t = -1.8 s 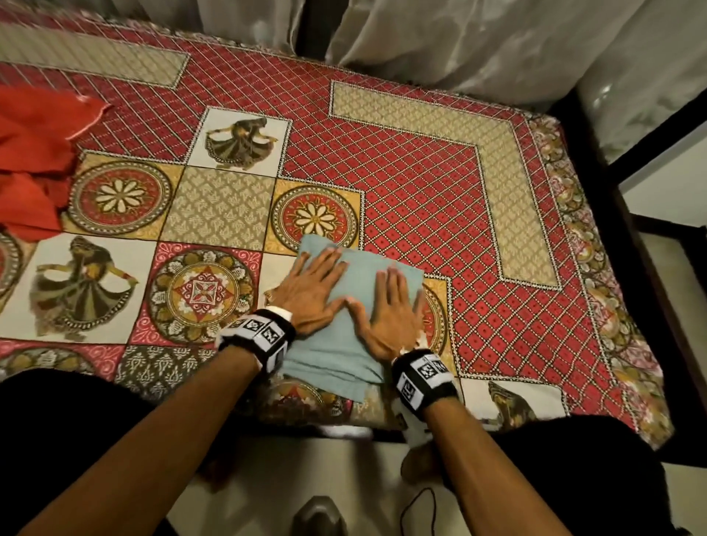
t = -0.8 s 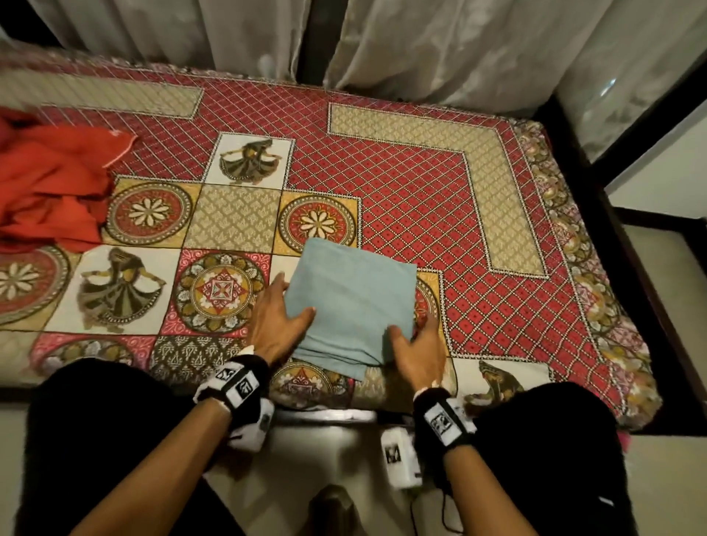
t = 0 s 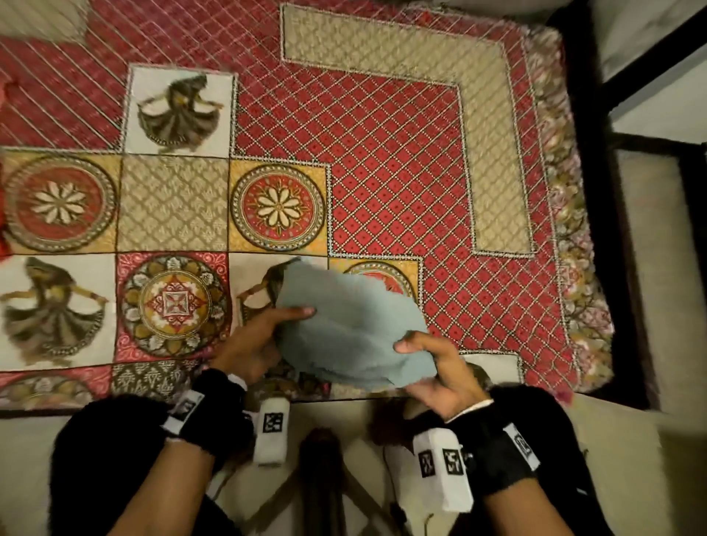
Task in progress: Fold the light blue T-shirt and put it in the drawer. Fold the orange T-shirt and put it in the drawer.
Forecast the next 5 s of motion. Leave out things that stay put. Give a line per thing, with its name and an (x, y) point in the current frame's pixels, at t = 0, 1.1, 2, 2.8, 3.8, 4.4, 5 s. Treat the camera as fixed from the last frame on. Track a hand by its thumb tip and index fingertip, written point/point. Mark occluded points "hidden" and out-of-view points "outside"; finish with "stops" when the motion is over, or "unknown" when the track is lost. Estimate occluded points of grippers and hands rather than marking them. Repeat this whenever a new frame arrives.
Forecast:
light blue T-shirt: (351, 326) hidden hidden outside hidden hidden hidden

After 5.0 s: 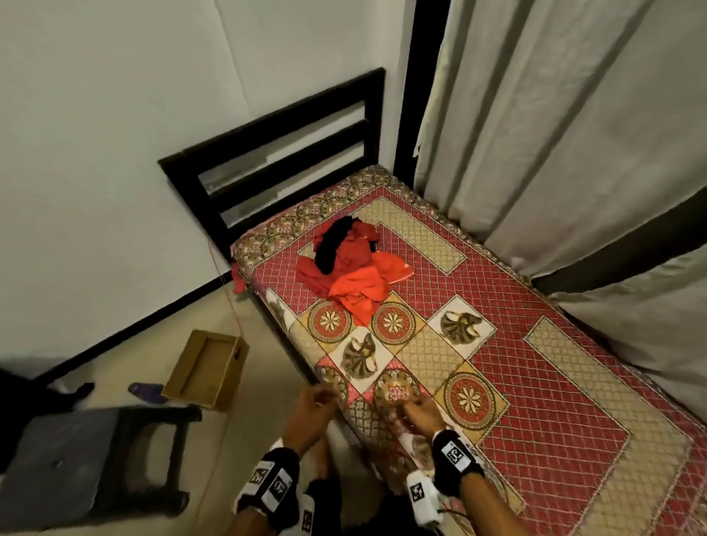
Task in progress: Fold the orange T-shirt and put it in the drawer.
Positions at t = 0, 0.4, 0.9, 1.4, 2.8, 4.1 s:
orange polo T-shirt: (367, 284) (367, 284) (374, 278) (396, 223) outside outside
left hand: (336, 397)/(339, 395) (303, 290)/(305, 290) (309, 283)/(311, 284) (364, 242)/(351, 216) outside (577, 364)/(606, 376)
right hand: (399, 404)/(394, 416) (342, 300)/(347, 304) (354, 281)/(361, 280) (403, 186)/(401, 175) outside outside

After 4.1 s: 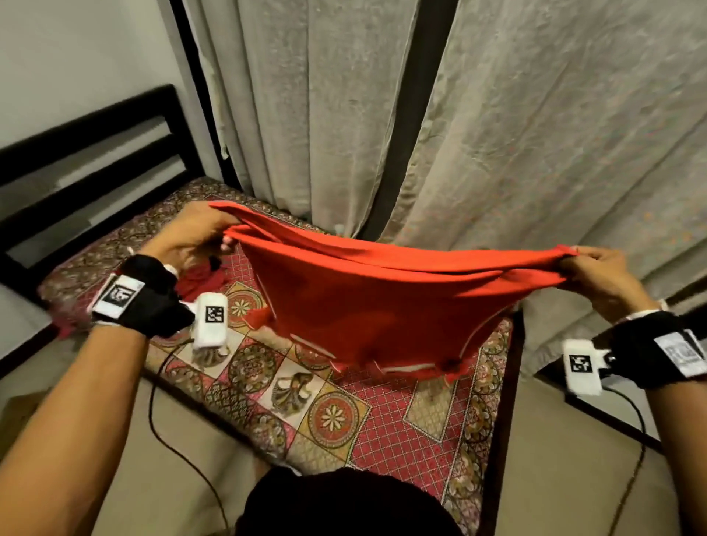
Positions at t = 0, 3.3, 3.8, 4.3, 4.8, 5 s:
orange polo T-shirt: (381, 304) (338, 380) (326, 392) (331, 387) (343, 369) (347, 367)
left hand: (236, 229)/(239, 225) (265, 384)/(256, 386) (232, 403)/(228, 402) (276, 375)/(278, 360) (311, 304)/(303, 302) (312, 297)/(309, 296)
right hand: (556, 264)/(544, 262) (385, 483)/(394, 487) (402, 486)/(415, 470) (399, 473)/(401, 467) (419, 350)/(423, 340) (427, 348)/(432, 342)

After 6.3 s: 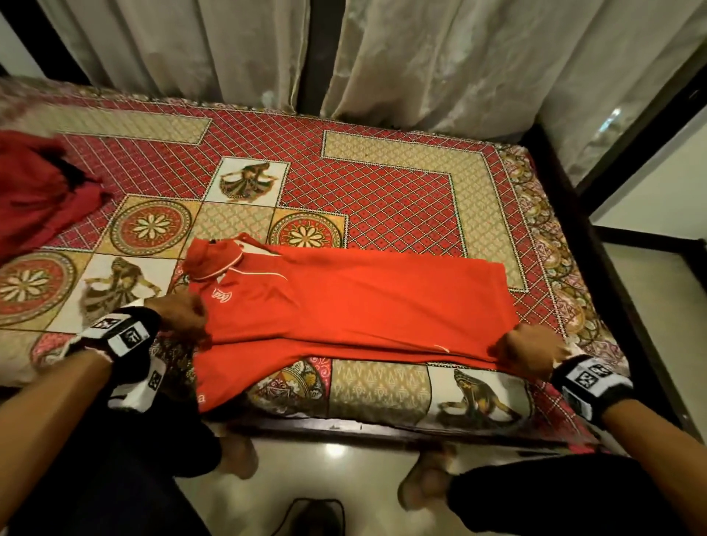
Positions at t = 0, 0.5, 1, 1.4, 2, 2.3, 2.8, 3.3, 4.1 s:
orange polo T-shirt: (348, 306) (350, 300) (348, 305) (345, 305) (345, 305) (351, 307) (338, 303) (334, 297) (335, 306)
left hand: (202, 333)/(196, 331) (288, 359)/(299, 345) (296, 274)/(298, 263) (257, 256)/(255, 234) (256, 298)/(242, 278) (234, 322)/(233, 315) (216, 310)/(217, 310) (216, 307)/(224, 288) (198, 339)/(181, 328)
right hand: (490, 356)/(508, 364) (464, 361)/(468, 359) (452, 279)/(467, 266) (456, 279)/(481, 261) (349, 338)/(354, 324) (277, 352)/(298, 332) (278, 329)/(283, 325) (300, 308)/(315, 298) (289, 371)/(294, 369)

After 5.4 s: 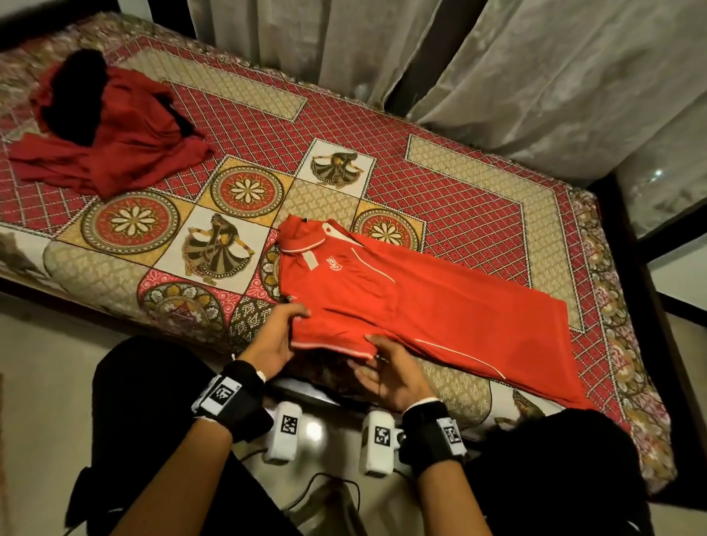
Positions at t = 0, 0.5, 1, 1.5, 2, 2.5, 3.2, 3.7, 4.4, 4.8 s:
orange polo T-shirt: (425, 309) (429, 305) (441, 298) (429, 312) (437, 300) (407, 292) (409, 300) (499, 345) (406, 307) (407, 317)
left hand: (315, 308)/(317, 304) (366, 296)/(360, 269) (457, 357)/(456, 335) unknown
right hand: (365, 335)/(365, 339) (362, 301)/(374, 289) (509, 279)/(509, 279) (547, 303)/(555, 310) (557, 283)/(560, 286) (458, 241)/(461, 255) (494, 276)/(496, 280) (601, 316)/(604, 312) (423, 256)/(424, 250) (445, 296)/(465, 283)

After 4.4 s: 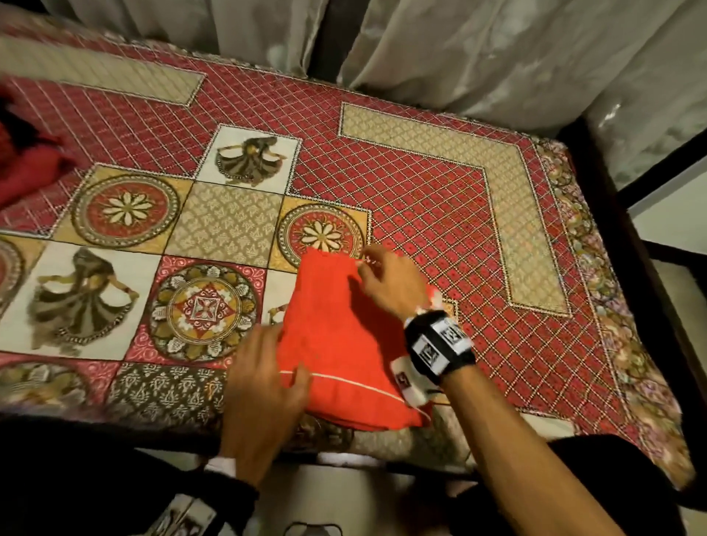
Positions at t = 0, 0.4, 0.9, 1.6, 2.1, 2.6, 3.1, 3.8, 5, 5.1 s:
orange polo T-shirt: (348, 337) (359, 340) (359, 340) (359, 343) (407, 366) hidden hidden hidden hidden hidden
left hand: (304, 363)/(288, 327) (345, 303)/(323, 258) (327, 391)/(297, 337) (326, 348)/(309, 342) (371, 323)/(367, 330) unknown
right hand: (363, 264)/(366, 254) (401, 306)/(425, 283) (396, 397)/(434, 361) (397, 398)/(421, 372) (499, 364)/(476, 355) unknown

